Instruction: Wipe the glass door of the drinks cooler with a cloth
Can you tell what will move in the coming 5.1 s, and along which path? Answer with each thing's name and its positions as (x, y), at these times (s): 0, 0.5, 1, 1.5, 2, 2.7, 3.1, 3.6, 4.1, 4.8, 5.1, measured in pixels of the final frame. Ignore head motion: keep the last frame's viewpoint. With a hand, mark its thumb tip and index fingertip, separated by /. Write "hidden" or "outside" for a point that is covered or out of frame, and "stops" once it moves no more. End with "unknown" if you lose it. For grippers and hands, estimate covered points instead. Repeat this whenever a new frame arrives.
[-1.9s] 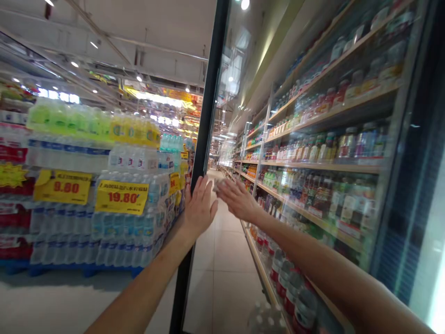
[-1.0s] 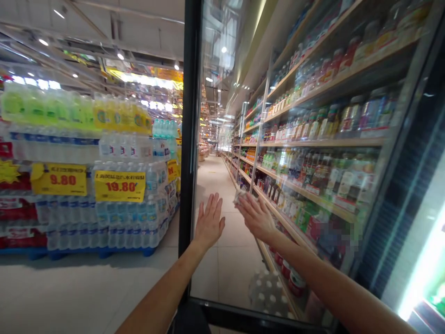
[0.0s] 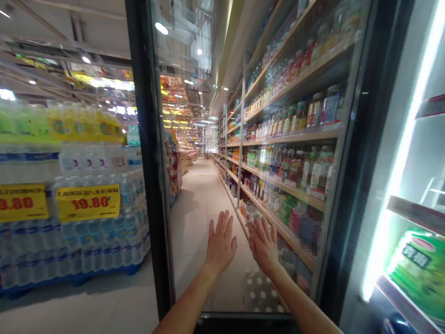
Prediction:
small whitish cloth: (253, 224) (271, 224) (290, 212) (307, 210) (321, 201) (327, 172) (299, 173) (298, 173) (252, 184) (204, 190) (243, 195)
left hand: (232, 236)/(232, 217) (238, 231)/(239, 212) (236, 224)/(238, 207) (239, 221)/(239, 203) (239, 221)/(239, 203) (227, 208)/(222, 191) (226, 201)/(223, 184) (222, 202)/(223, 186) (250, 201)/(253, 185) (211, 197)/(211, 184) (242, 206)/(246, 193)
right hand: (251, 234)/(246, 221) (267, 233)/(266, 218) (283, 224)/(285, 209) (298, 219)/(303, 203) (308, 210)/(315, 195) (309, 189)/(317, 173) (282, 192)/(285, 177) (281, 188)/(285, 172) (251, 205)/(257, 185) (273, 196)/(279, 179) (270, 196)/(274, 180)

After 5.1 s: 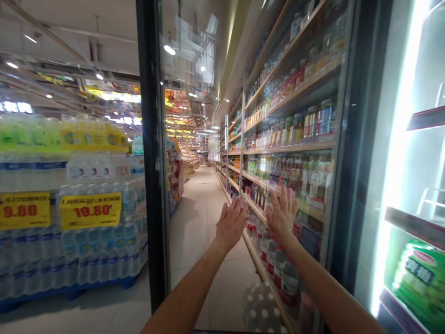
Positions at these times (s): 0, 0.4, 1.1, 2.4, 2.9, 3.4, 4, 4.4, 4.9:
small whitish cloth: (241, 205) (186, 203) (198, 191) (235, 181) (217, 166) (195, 165) (202, 162) (204, 157) (236, 162)
left hand: (240, 216)/(244, 203) (195, 208)/(187, 196) (207, 199)/(203, 186) (236, 192)/(238, 178) (227, 178)/(223, 164) (205, 170)/(197, 157) (212, 168)/(207, 154) (211, 164)/(208, 150) (239, 174)/(240, 160)
right hand: (267, 206)/(271, 190) (268, 206)/(271, 191) (268, 206)/(271, 190) (259, 193)/(258, 178) (259, 193)/(258, 177) (258, 193)/(258, 178) (260, 191)/(259, 175) (262, 180)/(260, 165) (262, 180)/(262, 165)

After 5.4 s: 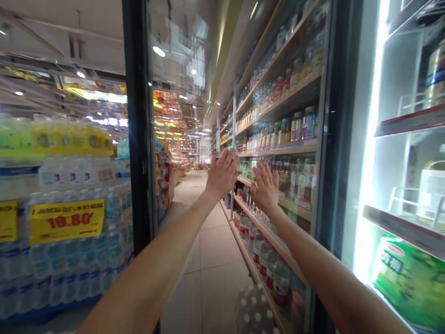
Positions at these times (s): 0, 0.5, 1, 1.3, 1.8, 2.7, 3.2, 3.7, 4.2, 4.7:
small whitish cloth: (232, 159) (216, 150) (179, 143) (242, 160) (212, 143) (217, 179) (227, 187) (226, 186) (187, 185) (174, 183)
left hand: (236, 171)/(237, 157) (224, 163)/(222, 149) (190, 147)/(181, 134) (242, 172)/(246, 159) (224, 153)/(220, 139) (218, 192)/(221, 179) (226, 201)/(232, 188) (228, 198)/(231, 185) (198, 191)/(191, 178) (187, 190)/(179, 177)
right hand: (253, 183)/(252, 167) (254, 172)/(254, 156) (256, 165)/(256, 150) (257, 166)/(256, 150) (257, 165)/(256, 150) (254, 178)/(255, 161) stops

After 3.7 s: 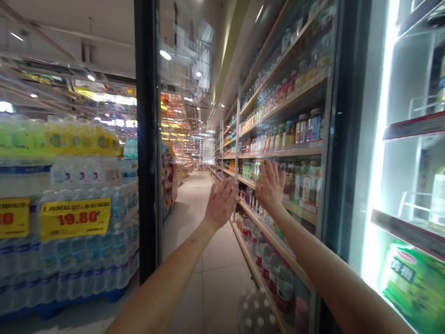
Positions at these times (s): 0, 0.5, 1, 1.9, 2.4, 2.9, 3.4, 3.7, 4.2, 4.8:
small whitish cloth: (231, 187) (193, 186) (180, 184) (265, 194) (241, 206) (236, 198) (221, 200) (179, 187) (203, 195) (213, 208)
left hand: (233, 199)/(235, 187) (203, 192)/(197, 179) (192, 191)/(184, 178) (261, 210)/(265, 195) (243, 200)/(250, 198) (239, 208)/(246, 199) (223, 211)/(231, 201) (193, 196)/(190, 184) (206, 209)/(209, 197) (214, 218)/(219, 208)

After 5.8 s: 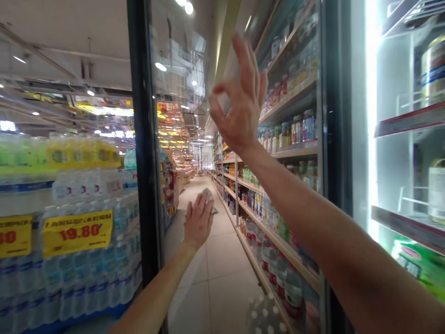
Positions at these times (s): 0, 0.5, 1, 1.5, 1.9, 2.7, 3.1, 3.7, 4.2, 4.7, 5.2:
small whitish cloth: (207, 199) (221, 202) (200, 191) (220, 215) (213, 205) (230, 207) (233, 206) (230, 209) (215, 183) (241, 190) (228, 195)
left hand: (208, 214)/(212, 202) (221, 216)/(228, 207) (206, 207)/(208, 195) (212, 217)/(221, 208) (216, 218)/(222, 206) (220, 211)/(231, 202) (226, 210)/(239, 201) (223, 217)/(234, 208) (215, 196)/(211, 179) (203, 211)/(202, 195) (206, 211)/(202, 196)
right hand: (224, 109)/(223, 110) (246, 183)/(246, 186) (245, 184)/(245, 186) (246, 184)/(245, 187) (225, 164)/(226, 166) (244, 175)/(240, 162) (245, 176)/(241, 162) (245, 179)/(242, 166) (223, 204)/(217, 191) (241, 192)/(237, 180) (225, 210)/(220, 194)

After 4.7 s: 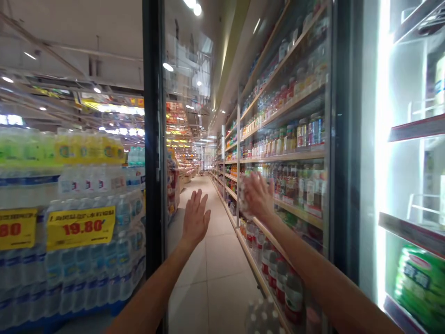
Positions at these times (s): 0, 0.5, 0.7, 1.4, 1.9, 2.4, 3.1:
small whitish cloth: (247, 190) (234, 194) (281, 183) (280, 188) (272, 195) (251, 201) (253, 191)
left hand: (209, 209)/(209, 194) (211, 210)/(208, 194) (211, 210)/(208, 195) (220, 202)/(219, 188) (219, 205)/(218, 190) (219, 206)/(218, 192) (215, 215)/(215, 200)
right hand: (247, 192)/(244, 180) (231, 209)/(226, 193) (276, 193)/(277, 177) (273, 196)/(274, 182) (270, 206)/(267, 192) (255, 210)/(250, 196) (255, 199)/(249, 186)

